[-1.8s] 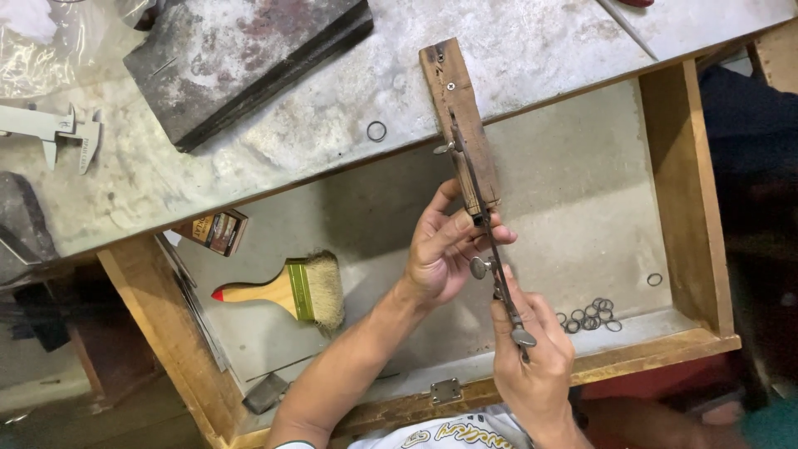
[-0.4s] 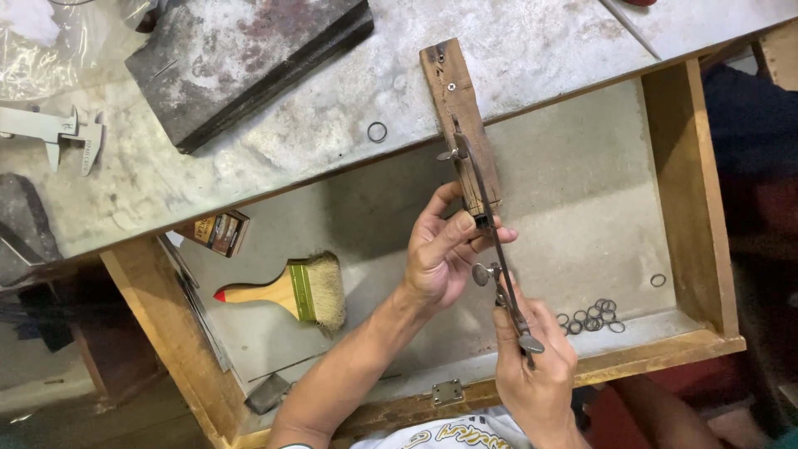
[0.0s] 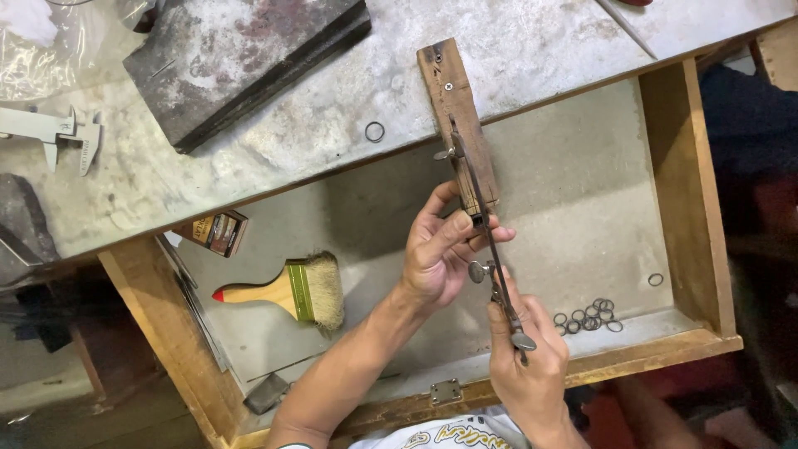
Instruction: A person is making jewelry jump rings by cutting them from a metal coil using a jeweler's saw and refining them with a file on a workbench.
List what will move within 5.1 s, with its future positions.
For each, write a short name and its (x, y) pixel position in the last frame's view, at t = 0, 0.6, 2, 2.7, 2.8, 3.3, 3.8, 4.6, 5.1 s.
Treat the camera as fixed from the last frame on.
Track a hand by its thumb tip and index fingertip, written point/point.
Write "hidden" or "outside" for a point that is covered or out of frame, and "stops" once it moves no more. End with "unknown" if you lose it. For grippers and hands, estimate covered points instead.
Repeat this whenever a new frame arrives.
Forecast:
jeweler's saw: (493, 247) (496, 250) (487, 226) (493, 240) (485, 227) (499, 269) (493, 252) (495, 297) (510, 305)
left hand: (466, 221)/(468, 189) (467, 218)/(468, 185) (464, 218)/(467, 185) (467, 222)/(464, 187) (466, 221)/(465, 183) (464, 222)/(465, 186) (465, 220)/(465, 184) (481, 269)/(463, 203) (471, 274)/(482, 272)
right hand: (493, 310)/(505, 273) (496, 313)/(504, 275) (485, 292)/(497, 250) (490, 305)/(499, 269) (486, 297)/(499, 257) (498, 333)/(509, 293) (493, 315)/(508, 273) (496, 348)/(509, 325) (499, 354)/(509, 326)

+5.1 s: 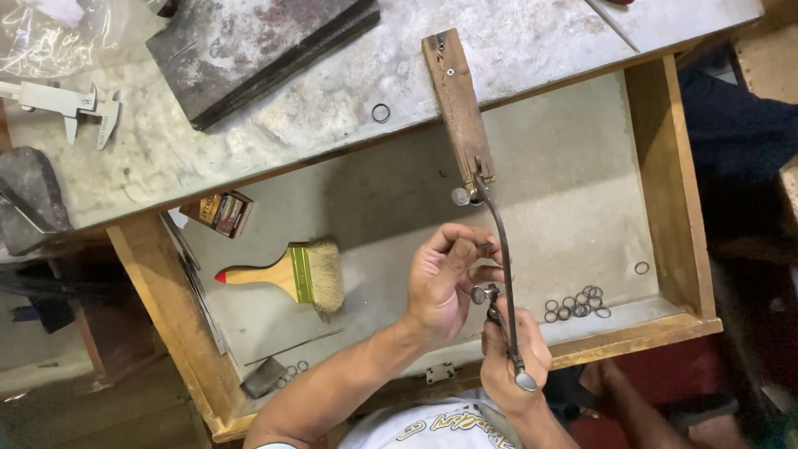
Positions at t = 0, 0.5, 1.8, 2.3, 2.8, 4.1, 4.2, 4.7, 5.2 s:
jeweler's saw: (504, 281) (520, 276) (672, 285) (648, 265) (619, 277) stops
dark metal wire coil: (475, 200) (475, 200) (475, 200) (475, 200) (475, 200) (525, 295) (527, 297) (534, 307) (534, 313)
left hand: (468, 245)/(478, 245) (474, 247)/(477, 256) (572, 304)/(569, 296) (485, 234)/(468, 233) (397, 148)/(374, 121) (487, 287)/(486, 275) (488, 294)/(487, 279) (486, 304)/(491, 291) (488, 312)/(490, 299)
right hand: (492, 328)/(502, 301) (493, 325)/(505, 296) (598, 326)/(619, 305) (602, 326)/(617, 310) (562, 279)/(583, 271) (502, 296)/(518, 263) (501, 300)/(518, 269) (504, 310)/(526, 280) (507, 316)/(521, 286)

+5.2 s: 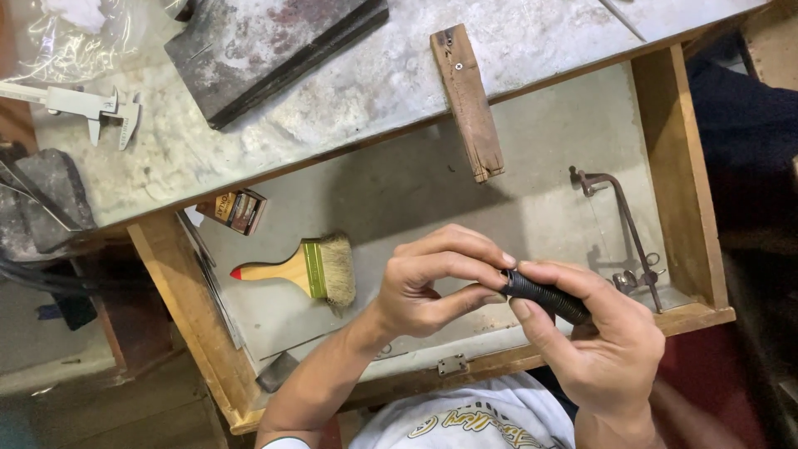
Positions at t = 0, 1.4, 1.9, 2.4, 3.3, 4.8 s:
dark metal wire coil: (546, 294) (546, 303) (547, 300) (543, 296) (522, 279) (520, 260)
slender metal file: (621, 17) (621, 17) (621, 17) (621, 17) (621, 17) (667, 356)
left hand: (500, 294)/(502, 282) (501, 300)/(503, 290) (500, 295)/(501, 292) (498, 294)/(498, 287) (486, 279)/(483, 272) (481, 262)/(477, 252)
right hand: (519, 299)/(533, 270) (519, 305)/(531, 278) (519, 303)/(535, 275) (518, 300)/(532, 275) (653, 134)/(650, 113) (615, 319)/(611, 306)

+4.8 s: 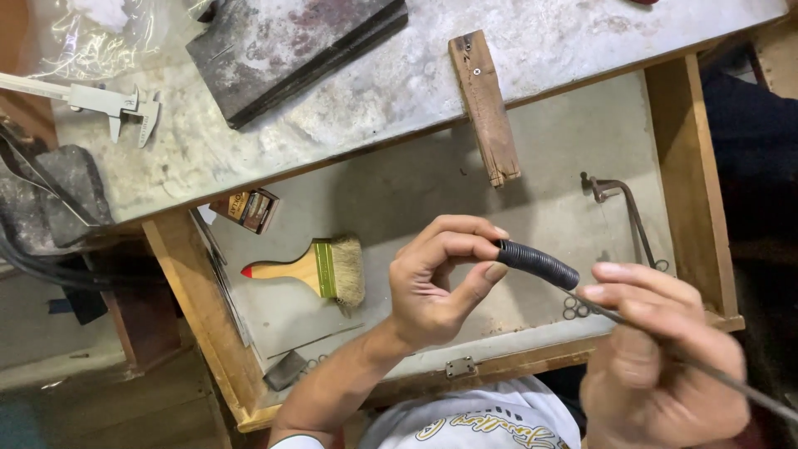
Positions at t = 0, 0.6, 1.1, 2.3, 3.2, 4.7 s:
dark metal wire coil: (539, 263) (538, 266) (535, 268) (533, 265) (530, 265) (519, 297)
slender metal file: (692, 359) (628, 365) (619, 364) (617, 364) (618, 363) (573, 65)
left hand: (500, 264)/(496, 254) (511, 275)/(508, 263) (511, 277)/(508, 265) (509, 275)/(507, 263) (508, 277)/(505, 264) (495, 290)/(494, 281)
right hand: (637, 323)/(631, 310) (556, 297)/(580, 315) (548, 298)/(579, 320) (548, 294)/(570, 314) (540, 290)/(561, 310) (528, 309)/(533, 279)

